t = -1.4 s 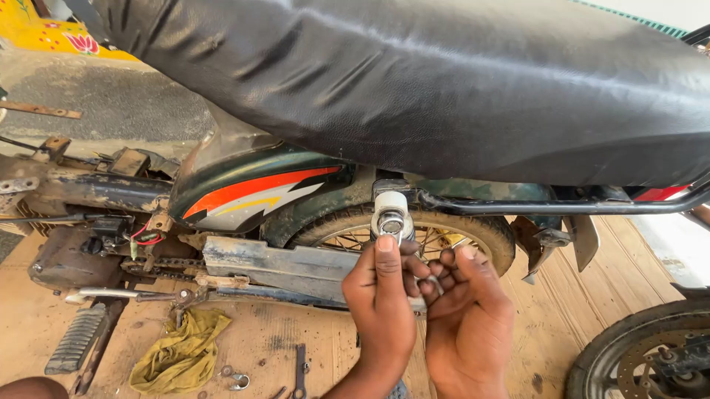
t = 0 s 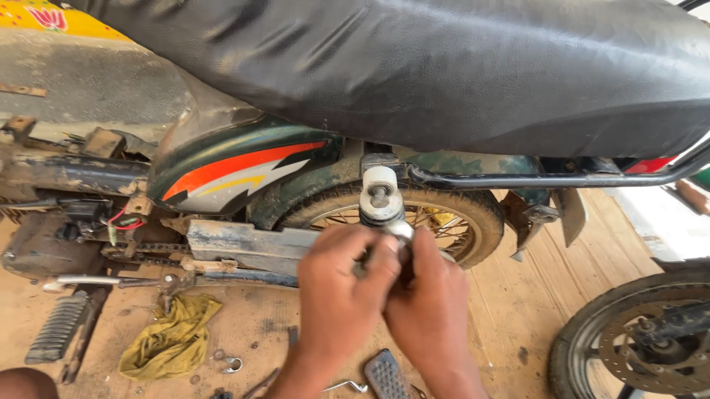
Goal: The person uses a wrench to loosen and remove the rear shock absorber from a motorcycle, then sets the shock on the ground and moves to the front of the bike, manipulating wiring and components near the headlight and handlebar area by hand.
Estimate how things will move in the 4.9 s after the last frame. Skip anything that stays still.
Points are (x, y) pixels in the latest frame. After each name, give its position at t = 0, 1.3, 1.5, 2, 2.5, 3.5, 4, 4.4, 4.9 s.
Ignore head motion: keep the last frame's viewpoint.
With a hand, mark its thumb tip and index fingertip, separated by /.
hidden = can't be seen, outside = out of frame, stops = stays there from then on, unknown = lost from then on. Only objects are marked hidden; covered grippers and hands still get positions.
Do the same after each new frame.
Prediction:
large silver ring wrench: (394, 235) (225, 250) (218, 240) (224, 238) (287, 228) (343, 249) (382, 222) (376, 224) (228, 238)
left hand: (389, 236)/(387, 241) (367, 235)/(369, 235) (372, 227)/(368, 231) (383, 224)/(357, 187) (329, 191)/(304, 189) (362, 242)/(353, 231) (379, 236)/(392, 252) (378, 231)/(382, 253) (387, 234)/(345, 241)
right hand: (389, 258)/(407, 256) (388, 247)/(403, 200) (384, 248)/(403, 199) (381, 253)/(400, 205) (376, 252)/(398, 211) (382, 255)/(406, 213) (400, 245)/(408, 217) (408, 245)/(418, 225) (402, 244)/(415, 222)

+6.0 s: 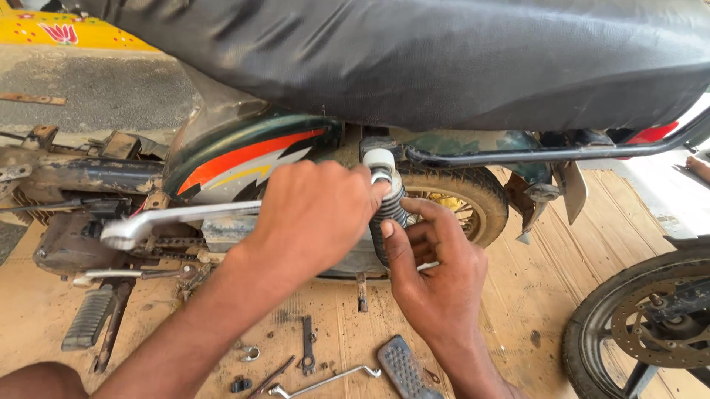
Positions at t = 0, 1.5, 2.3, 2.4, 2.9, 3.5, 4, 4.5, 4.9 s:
large silver ring wrench: (238, 207) (314, 235) (472, 174) (481, 188) (474, 186) (426, 183) (517, 197) (483, 189) (382, 208)
left hand: (384, 189)/(353, 198) (365, 181)/(329, 170) (333, 160)/(335, 137) (326, 165)/(329, 150) (362, 184)/(330, 178) (358, 187)/(339, 175) (349, 185)/(339, 176) (368, 203)/(339, 183) (348, 213)/(330, 201)
right hand: (387, 225)/(404, 202) (346, 204)/(370, 212) (516, 171)/(529, 178) (518, 183)/(531, 193) (499, 175)/(509, 173) (463, 155)/(447, 152) (383, 193)/(405, 188) (389, 201)/(426, 198) (373, 218)/(385, 225)

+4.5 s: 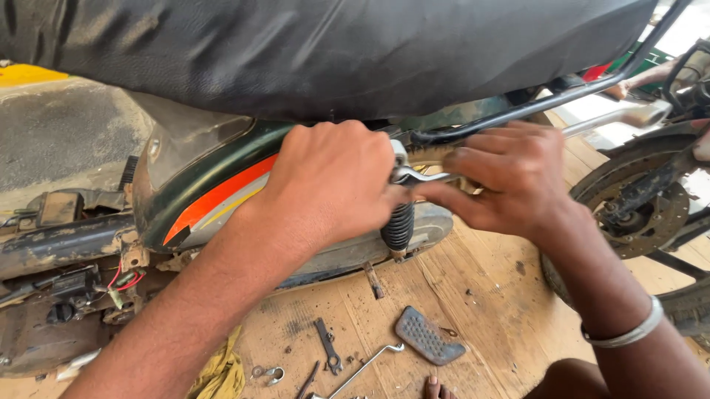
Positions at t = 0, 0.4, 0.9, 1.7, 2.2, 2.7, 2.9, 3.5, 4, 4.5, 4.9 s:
large silver ring wrench: (521, 150) (414, 196) (361, 259) (352, 265) (347, 264) (378, 248) (411, 201) (418, 192) (423, 192) (429, 211) (338, 253)
left hand: (402, 196)/(362, 182) (387, 211)/(359, 204) (394, 189)/(376, 178) (420, 175)/(397, 171) (407, 172)/(402, 166) (400, 182)/(393, 168) (399, 188)/(388, 167) (358, 210)/(346, 189) (386, 195)/(356, 198) (396, 197)/(371, 184) (389, 196)/(384, 187)
right hand: (421, 186)/(454, 172) (410, 209)/(418, 212) (399, 207)/(363, 212) (403, 204)/(372, 188) (400, 205)/(372, 190) (383, 223)/(372, 203) (430, 229)/(419, 208) (459, 203)/(454, 206) (456, 201)/(450, 191) (431, 207)/(422, 207) (380, 230)/(360, 213)

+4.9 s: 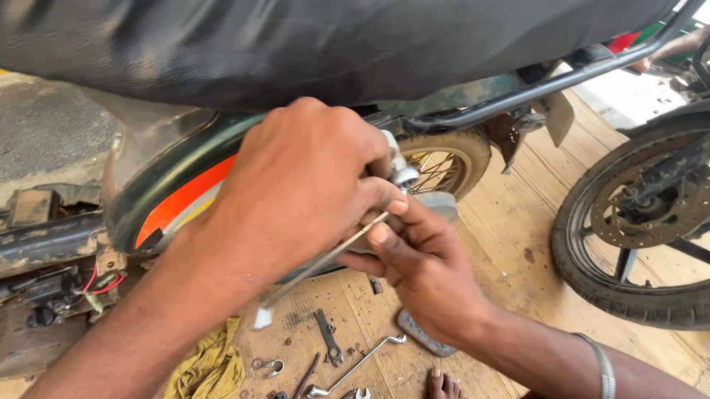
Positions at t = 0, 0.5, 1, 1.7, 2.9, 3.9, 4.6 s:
large silver ring wrench: (330, 255) (373, 241) (395, 220) (427, 190) (364, 238) (357, 236) (380, 232)
left hand: (384, 192)/(378, 181) (397, 178)/(376, 168) (371, 182)/(361, 168) (372, 180)/(349, 164) (368, 187)/(392, 158) (353, 181)/(369, 159) (350, 179)/(368, 162)
right hand: (376, 229)/(354, 210) (353, 235)/(346, 208) (352, 226)/(340, 208) (459, 193)/(432, 178) (360, 238)/(352, 233) (352, 246)/(341, 242) (369, 250)/(368, 248)

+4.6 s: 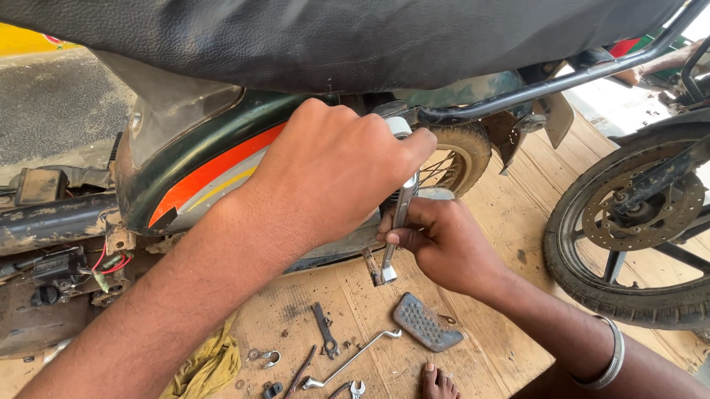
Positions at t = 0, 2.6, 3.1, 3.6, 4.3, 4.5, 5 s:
large silver ring wrench: (398, 219) hidden hidden (429, 331) (431, 328) stops
left hand: (378, 163)/(397, 147) (365, 166)/(381, 172) (386, 172)/(407, 164) (389, 177)/(422, 157) (405, 175)/(406, 153) (414, 177)/(391, 163) (393, 173)/(414, 149)

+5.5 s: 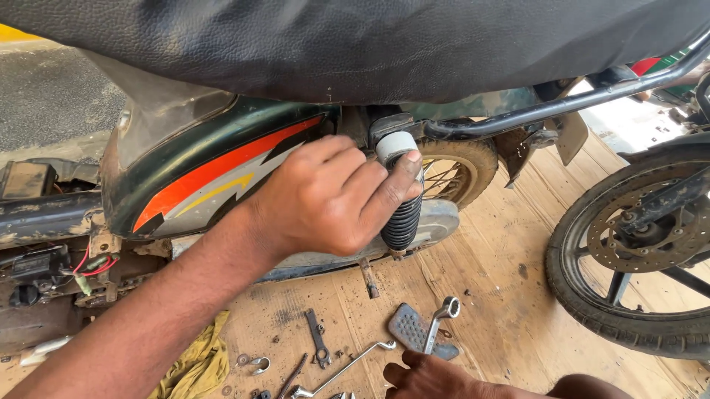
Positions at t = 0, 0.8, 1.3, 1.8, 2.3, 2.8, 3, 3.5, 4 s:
large silver ring wrench: (430, 339) (442, 349) (474, 340) (430, 325) (388, 283) (363, 272) (337, 285) hidden hidden
left hand: (411, 189)/(412, 155) (379, 176)/(357, 201) (423, 181)/(382, 211) (436, 214)/(358, 231) (419, 210)/(374, 225) (423, 196)/(379, 208) (424, 191)/(382, 192) (430, 193)/(404, 188) (417, 188)/(403, 169)
right hand: outside/(413, 396) outside outside (430, 347)/(441, 340) (387, 295)/(377, 294) (361, 274)/(337, 263) (348, 271)/(323, 257) (329, 281)/(314, 244) (320, 270)/(313, 225)

